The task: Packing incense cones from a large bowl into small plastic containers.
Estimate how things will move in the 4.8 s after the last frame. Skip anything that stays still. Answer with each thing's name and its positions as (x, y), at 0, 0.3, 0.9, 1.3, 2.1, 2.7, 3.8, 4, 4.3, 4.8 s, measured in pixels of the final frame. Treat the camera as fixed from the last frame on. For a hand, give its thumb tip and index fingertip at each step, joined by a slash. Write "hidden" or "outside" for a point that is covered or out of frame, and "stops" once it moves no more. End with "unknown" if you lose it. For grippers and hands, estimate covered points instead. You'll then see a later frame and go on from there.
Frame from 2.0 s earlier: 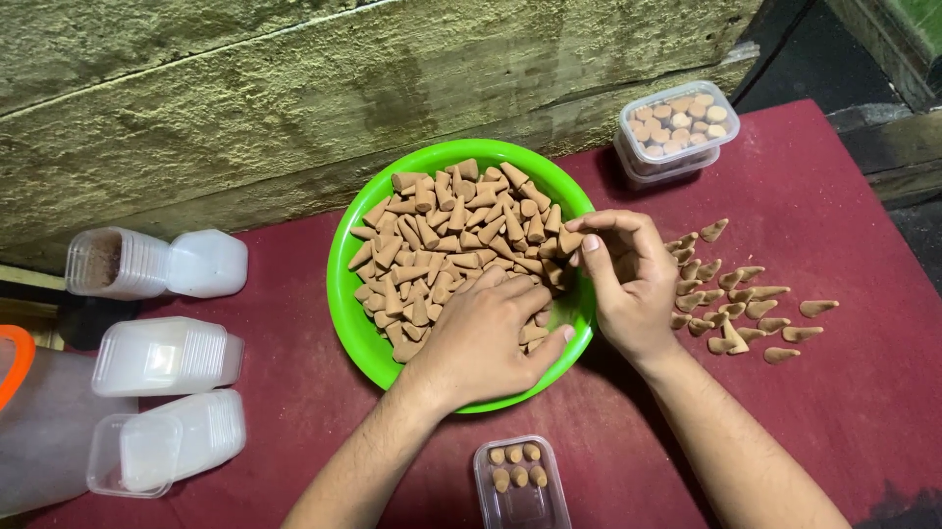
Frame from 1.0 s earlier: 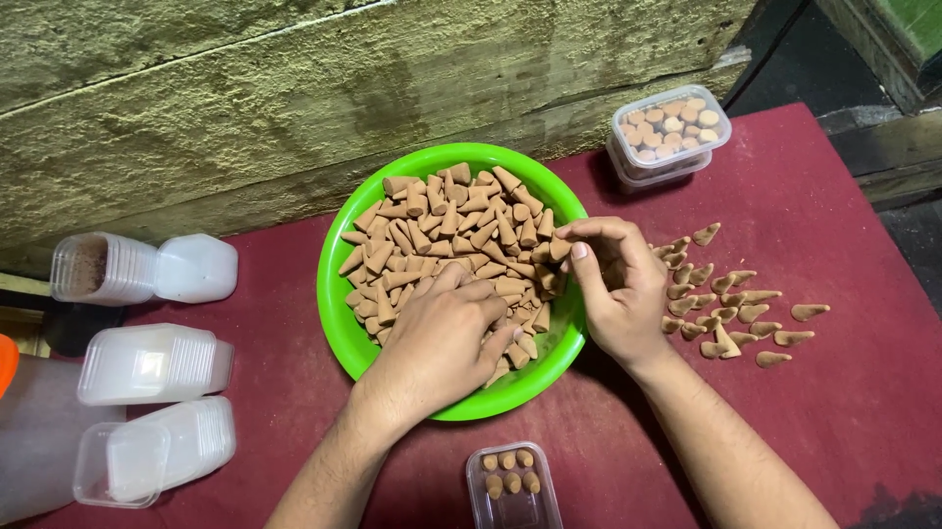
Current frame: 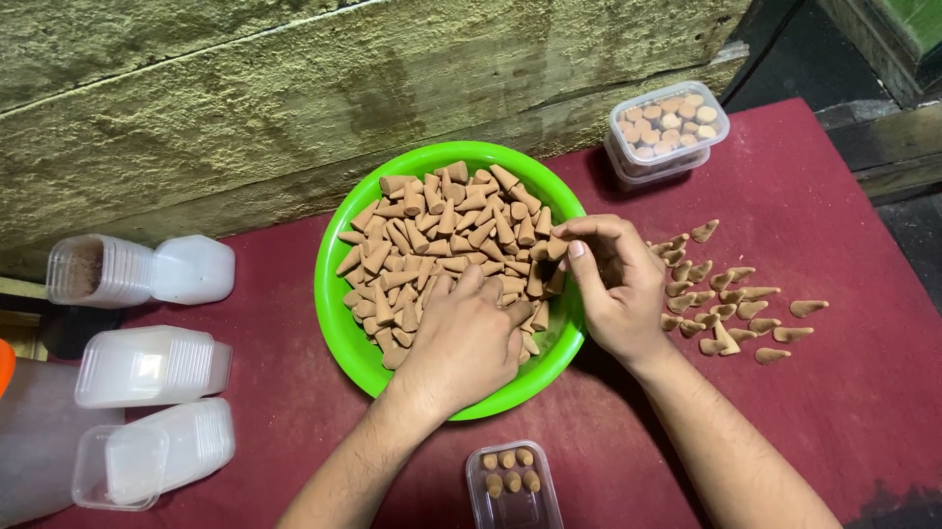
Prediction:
brown incense cone: hidden hidden hidden hidden hidden (534, 298) (538, 492) (539, 513) outside outside
left hand: (517, 330)/(526, 315) (515, 334)/(526, 317) (522, 327)/(525, 310) (515, 327)/(510, 324) (516, 330)/(506, 314) (528, 307)/(542, 287) (560, 504)/(546, 496) outside outside (539, 525)/outside
right hand: (580, 239)/(572, 229) (578, 239)/(572, 228) (578, 241)/(571, 225) (578, 240)/(570, 227) (575, 241)/(567, 227) (574, 241)/(568, 226) (559, 255)/(562, 248) stops

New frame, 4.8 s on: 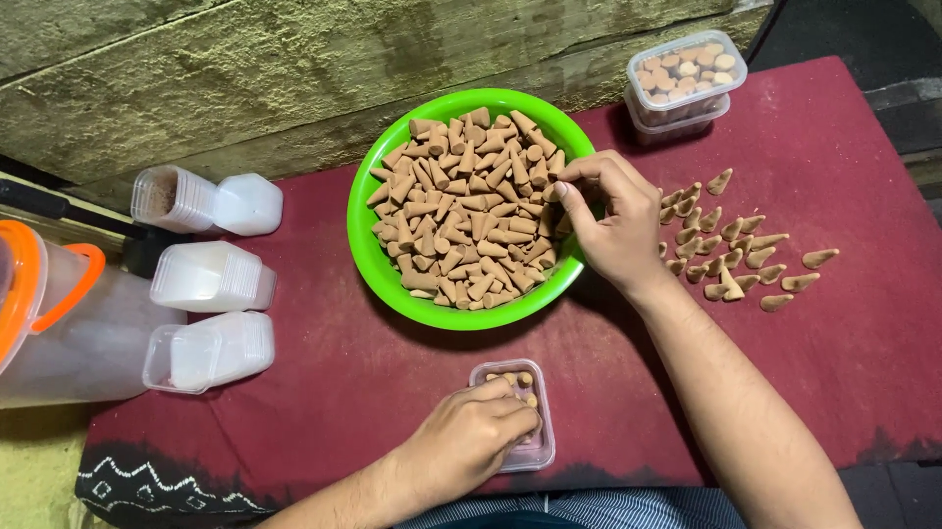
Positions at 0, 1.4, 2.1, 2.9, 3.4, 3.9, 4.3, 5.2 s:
left hand: (530, 426)/(527, 432) (492, 238)/(503, 218) (499, 245)/(502, 240) (516, 246)/(517, 249) (534, 255)/(509, 248) (519, 252)/(500, 253) (515, 238)/(505, 238) (496, 212)/(510, 200)
right hand: (561, 182)/(563, 178) (539, 195)/(551, 185) (541, 185)/(548, 184) (541, 185)/(549, 184) (539, 186)/(545, 183) (540, 186)/(544, 184) (540, 186)/(544, 185) (547, 184)/(542, 179)

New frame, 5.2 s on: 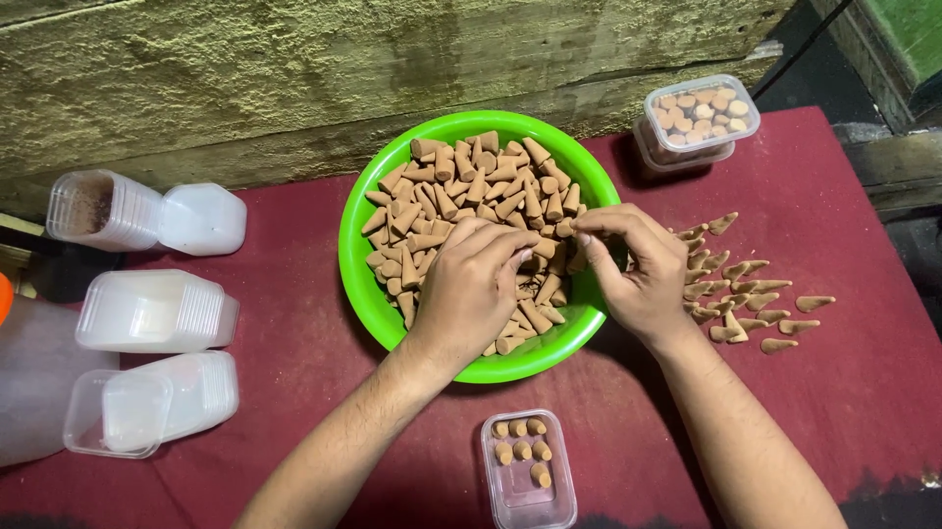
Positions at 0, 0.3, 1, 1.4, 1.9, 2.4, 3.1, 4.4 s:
brown incense cone: (543, 247) (545, 250) (535, 482) (526, 475) stops
left hand: (519, 254)/(536, 242) (518, 251)/(539, 241) (548, 496)/(546, 479) (511, 500)/(534, 478) (562, 502)/(557, 470) (537, 350)/(543, 331) (520, 280)/(513, 279) (515, 273)/(504, 266)
right hand: (579, 228)/(576, 223) (579, 231)/(569, 227) (595, 239)/(586, 235) (595, 243)/(587, 236) (592, 243)/(586, 237) (585, 238)/(577, 232) (584, 235)/(573, 228) (552, 266)/(548, 261)

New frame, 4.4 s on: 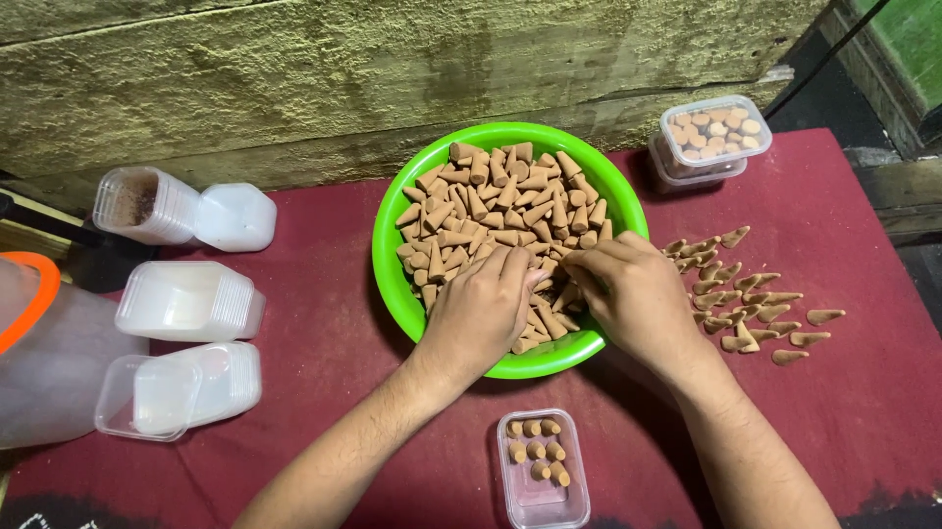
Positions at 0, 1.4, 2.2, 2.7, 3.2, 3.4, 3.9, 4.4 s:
brown incense cone: hidden (550, 270) (574, 273) (568, 260) (577, 412) (551, 464) (525, 473) (523, 470)
right hand: (572, 274)/(567, 268) (565, 262)/(566, 258) (575, 259)/(570, 257) (566, 264)/(572, 260) (570, 444)/(575, 435) (551, 493)/(543, 483) (514, 492)/(503, 477) (519, 490)/(512, 460)

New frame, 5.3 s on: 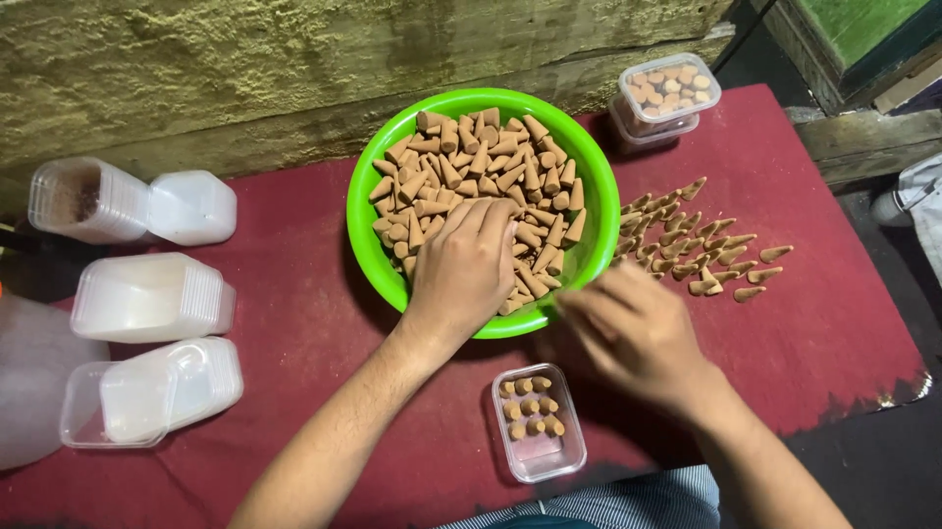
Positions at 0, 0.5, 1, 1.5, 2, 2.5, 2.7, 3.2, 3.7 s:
left hand: (511, 226)/(515, 209) (500, 219)/(509, 207) (523, 228)/(516, 196) (533, 252)/(536, 237) (533, 254)/(522, 237) (515, 258)/(522, 247) (518, 252)/(520, 246) (544, 245)/(524, 252) (519, 253)/(524, 213)
right hand: (569, 313)/(560, 302) (537, 238)/(530, 225) (554, 189)/(562, 181) (564, 183)/(571, 177) (569, 183)/(575, 179) (566, 184)/(571, 178) (565, 183)/(570, 179) (572, 183)/(579, 177) (587, 190)/(587, 180)

